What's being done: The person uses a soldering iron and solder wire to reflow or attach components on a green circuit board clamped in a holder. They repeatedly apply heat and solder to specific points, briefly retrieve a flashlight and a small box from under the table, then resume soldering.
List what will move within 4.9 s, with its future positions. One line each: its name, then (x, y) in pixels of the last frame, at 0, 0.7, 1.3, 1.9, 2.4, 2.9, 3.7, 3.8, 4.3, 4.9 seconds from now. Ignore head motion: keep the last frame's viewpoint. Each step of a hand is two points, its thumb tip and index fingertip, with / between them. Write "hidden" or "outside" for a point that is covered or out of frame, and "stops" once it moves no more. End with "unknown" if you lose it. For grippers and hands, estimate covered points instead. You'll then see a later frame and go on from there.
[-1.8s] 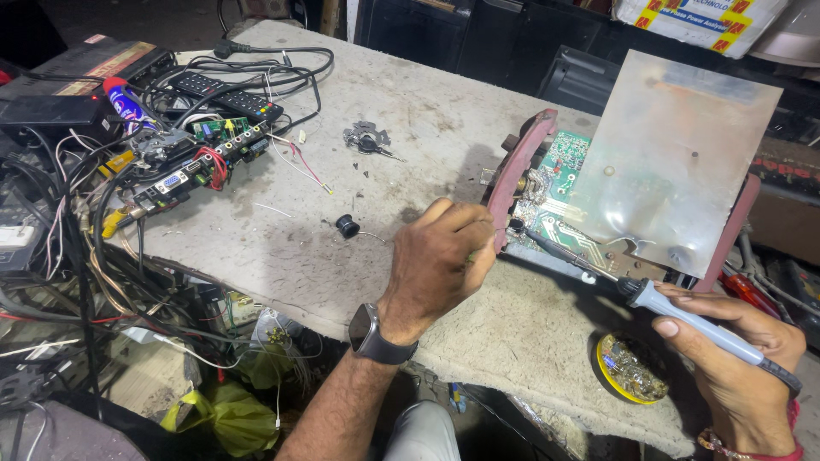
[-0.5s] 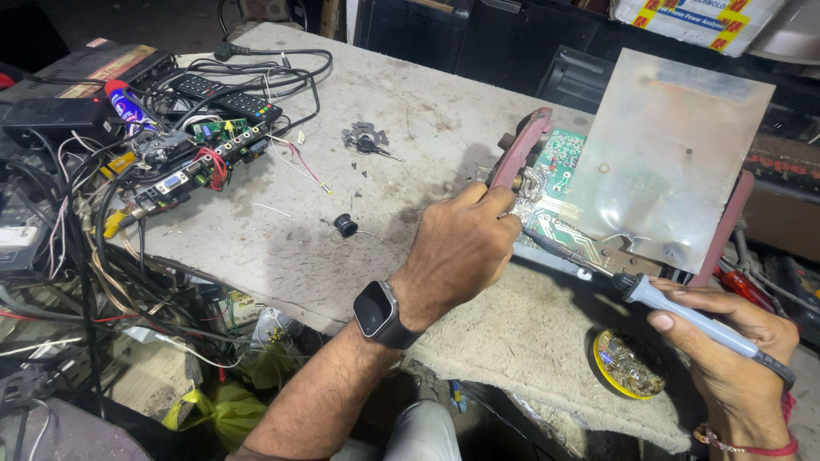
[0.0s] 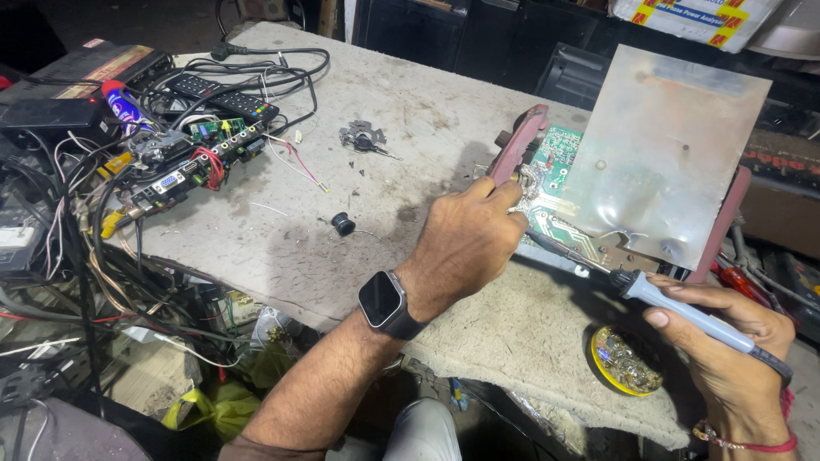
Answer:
soldering iron with blue-grey handle: (647, 292) (652, 295) (678, 309) (683, 311) (685, 308) (730, 251) (729, 267) (737, 269) (747, 285) (735, 289)
left hand: (506, 220)/(506, 226) (520, 106)/(495, 112) (535, 148)/(536, 112) (535, 150)/(537, 119) (530, 149)/(533, 117) (533, 146)/(539, 111) stops
right hand: (656, 313)/(668, 296) (663, 318)/(675, 300) (690, 332)/(708, 323) (692, 334)/(714, 331) (698, 335)/(717, 325) (764, 279)/(757, 260) (774, 291)/(784, 274) (781, 294)/(793, 278) (805, 331)/(792, 309) (778, 332)/(778, 309)

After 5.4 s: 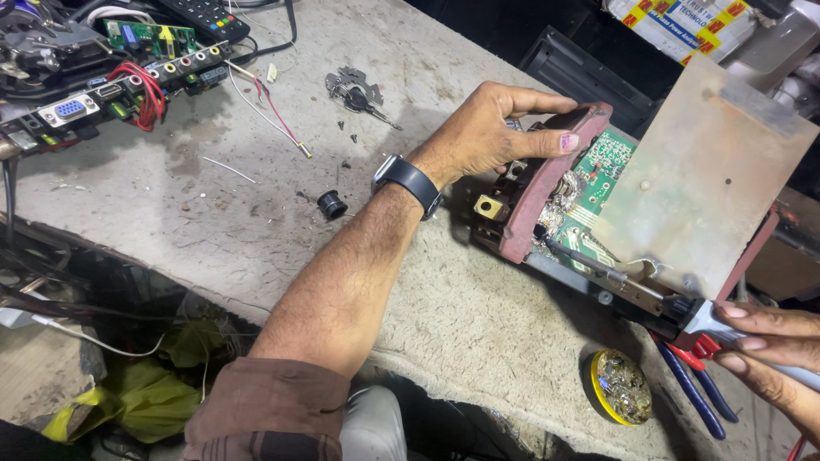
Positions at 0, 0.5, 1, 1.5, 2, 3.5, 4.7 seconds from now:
soldering iron with blue-grey handle: (703, 320) (713, 321) (692, 318) (691, 321) (687, 322) (675, 337) (668, 336)
right hand: (740, 364)/(744, 344) (745, 364)/(747, 346) (722, 361)/(729, 348) (716, 365)/(721, 350) (714, 370)/(721, 356) (676, 362)/(696, 365) (672, 359)/(690, 365)

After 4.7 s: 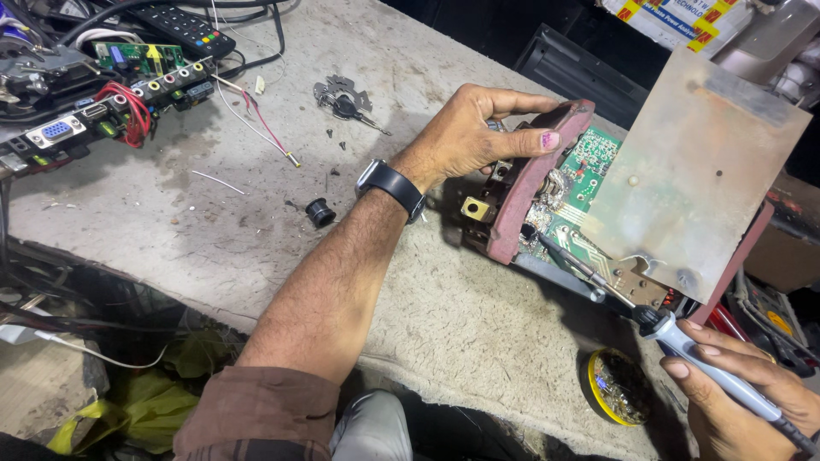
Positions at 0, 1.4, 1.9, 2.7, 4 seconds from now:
right hand: (674, 355)/(692, 361) (679, 361)/(702, 365) (676, 358)/(699, 362) (683, 361)/(707, 366) (695, 369)/(719, 378)

